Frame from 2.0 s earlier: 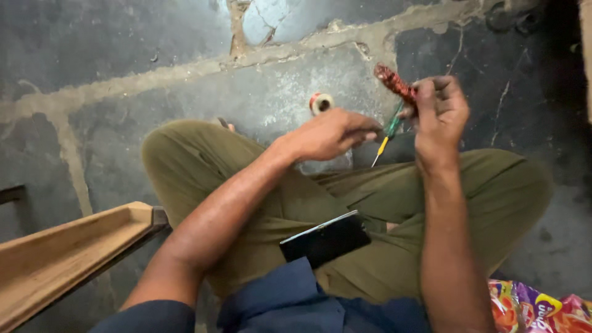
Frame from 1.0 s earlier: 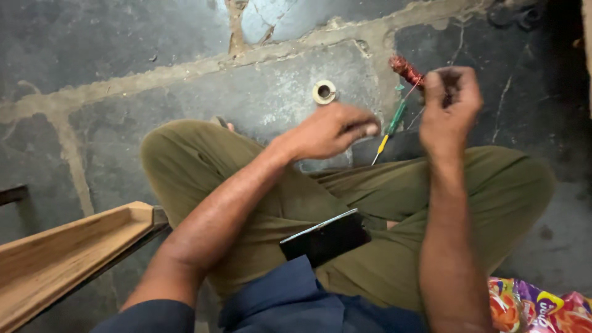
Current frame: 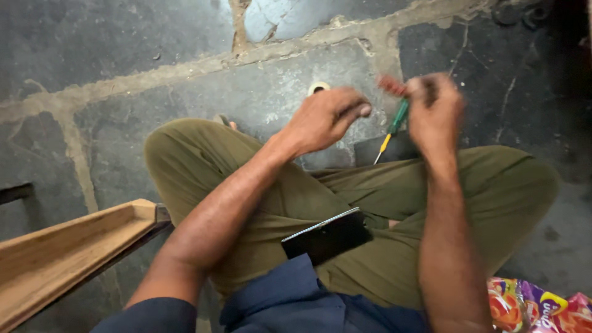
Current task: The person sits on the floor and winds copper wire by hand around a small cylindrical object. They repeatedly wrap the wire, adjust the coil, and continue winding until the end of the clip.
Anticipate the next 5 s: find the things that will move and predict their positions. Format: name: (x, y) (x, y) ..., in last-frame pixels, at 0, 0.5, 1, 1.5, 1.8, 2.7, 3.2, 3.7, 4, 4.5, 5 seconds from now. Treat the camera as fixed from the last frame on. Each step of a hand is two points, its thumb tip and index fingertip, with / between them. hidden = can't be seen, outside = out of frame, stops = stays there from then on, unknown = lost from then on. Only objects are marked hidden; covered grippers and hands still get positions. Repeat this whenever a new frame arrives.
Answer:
cylindrical rod wrapped in copper wire: (398, 89) (403, 89) (382, 114) (368, 131) (431, 88) (417, 78) (397, 97) (381, 111) (423, 92) (424, 79) (433, 66)
left hand: (364, 114)/(365, 109) (360, 102)/(360, 96) (360, 111)/(357, 105) (354, 99)/(350, 92) (364, 114)/(372, 108) (367, 109)/(369, 102) (365, 111)/(359, 105) (359, 103)/(354, 96) (360, 103)/(363, 100) (361, 101)/(362, 95) (365, 109)/(367, 105)
right hand: (407, 84)/(409, 88) (414, 86)/(418, 88) (401, 104)/(403, 101) (385, 114)/(388, 115) (444, 86)/(425, 90) (427, 79)/(428, 80) (408, 96)/(414, 98) (400, 102)/(401, 101) (434, 85)/(418, 93) (443, 74)/(424, 82) (450, 65)/(437, 69)

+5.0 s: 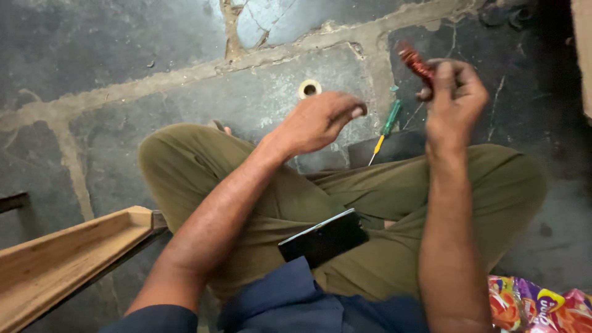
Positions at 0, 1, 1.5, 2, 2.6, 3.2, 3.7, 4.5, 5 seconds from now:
cylindrical rod wrapped in copper wire: (420, 68) (392, 91) (376, 113) (358, 142) (353, 144) (362, 123) (355, 151) (408, 77) (372, 104)
left hand: (355, 112)/(356, 107) (353, 113)/(353, 107) (345, 96)/(334, 93) (345, 104)/(343, 98) (344, 99)/(340, 95) (347, 95)/(337, 95) (330, 77)/(335, 72) (363, 129)/(369, 123) (350, 104)/(349, 98)
right hand: (436, 67)/(425, 70) (404, 89)/(407, 89) (393, 103)/(393, 103) (374, 122)/(373, 122) (371, 123)/(372, 122) (378, 108)/(383, 107) (378, 131)/(383, 131) (423, 73)/(424, 79) (392, 100)/(398, 99)

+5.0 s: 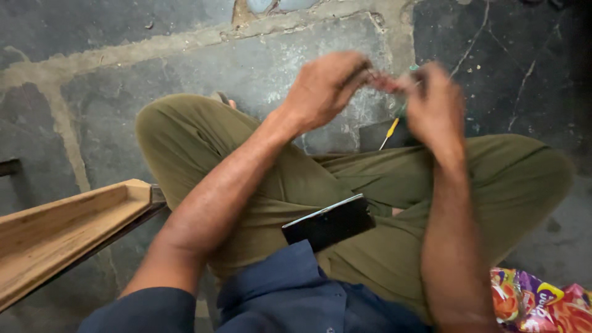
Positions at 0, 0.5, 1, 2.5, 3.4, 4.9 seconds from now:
cylindrical rod wrapped in copper wire: (388, 83) (361, 141) (420, 93) (384, 89) (406, 80) (351, 68)
small white spool of copper wire: (336, 75) (336, 75) (336, 75) (336, 75) (336, 75) (358, 93)
left hand: (367, 80)/(366, 74) (360, 62)/(360, 54) (376, 101)/(381, 95) (373, 86)/(370, 79) (374, 85)/(383, 36) (354, 64)/(338, 66)
right hand: (411, 79)/(417, 79) (380, 126)/(383, 130) (430, 85)/(423, 91) (398, 83)/(407, 82) (443, 79)/(432, 69) (379, 89)/(369, 96)

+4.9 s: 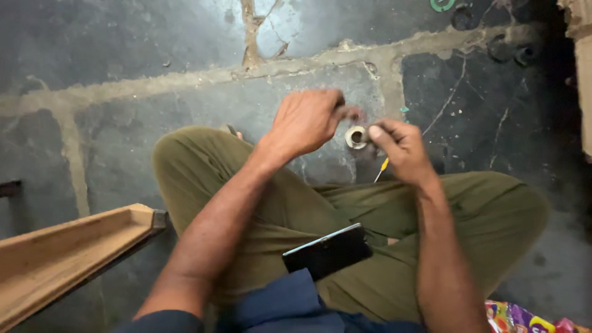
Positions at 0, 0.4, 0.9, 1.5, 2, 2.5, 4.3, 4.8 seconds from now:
cylindrical rod wrapped in copper wire: (350, 113) (340, 121) (341, 96) (353, 119) (347, 105) (346, 130) hidden hidden
small white spool of copper wire: (357, 137) (365, 141) (370, 149) (376, 158) (367, 150) (358, 142) (364, 141) (374, 85)
left hand: (352, 110)/(337, 110) (340, 114)/(332, 118) (340, 97)/(328, 94) (351, 112)/(339, 105) (347, 106)/(334, 101) (347, 129)/(342, 108) (356, 154)/(383, 115) (366, 107)/(366, 70)
right hand: (374, 131)/(365, 136) (374, 127)/(366, 138) (379, 127)/(370, 136) (372, 131)/(365, 138) (359, 135)/(350, 143) (363, 137)/(357, 130) unknown

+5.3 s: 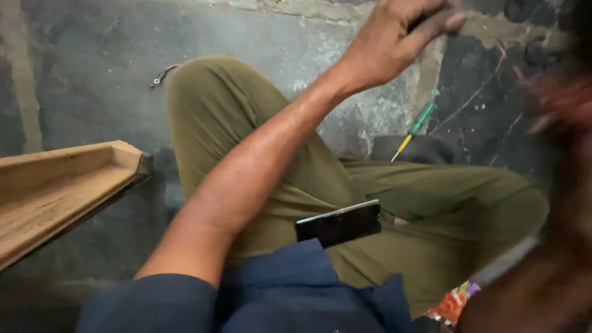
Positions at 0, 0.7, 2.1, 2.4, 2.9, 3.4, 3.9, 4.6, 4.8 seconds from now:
cylindrical rod wrapped in copper wire: (566, 100) hidden (401, 144) (475, 97) (482, 73) (462, 73) (445, 69) (368, 134) (408, 94)
small white spool of copper wire: (417, 61) (387, 67) stops
left hand: (457, 40)/(458, 36) (439, 127)/(438, 122) (429, 117)/(419, 104) (401, 101)/(403, 98) (409, 115)/(412, 113) (393, 110)/(402, 108) (400, 114)/(408, 110) (394, 93)/(392, 87) (398, 120)/(397, 114)
right hand: (565, 118)/(541, 109) (468, 128)/(465, 128) (434, 143)/(432, 142) (493, 110)/(462, 112) (505, 87)/(472, 89) (484, 86)/(455, 86) (456, 90)/(435, 95) (398, 128)/(390, 129) (417, 103)/(416, 105)

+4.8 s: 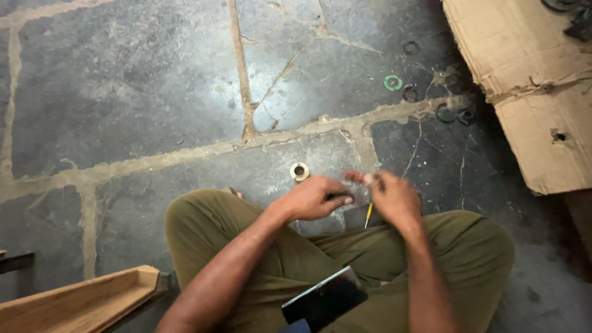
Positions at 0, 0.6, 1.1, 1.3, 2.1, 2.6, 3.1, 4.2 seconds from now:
cylindrical rod wrapped in copper wire: (359, 178) (368, 159) (353, 183) (362, 155) (334, 169) (369, 170) (389, 149) (368, 163)
left hand: (346, 200)/(348, 195) (350, 199)/(354, 195) (345, 186)/(344, 183) (348, 190)/(350, 186) (348, 179)/(326, 168) (353, 187)/(340, 166) (350, 179)/(352, 175) (344, 167)/(341, 170)
right hand: (366, 182)/(371, 183) (376, 164)/(378, 167) (361, 179)/(365, 179) (373, 159)/(372, 161) (356, 177)/(347, 160) (361, 178)/(365, 164) (394, 161)/(397, 157) (378, 172)/(373, 164)

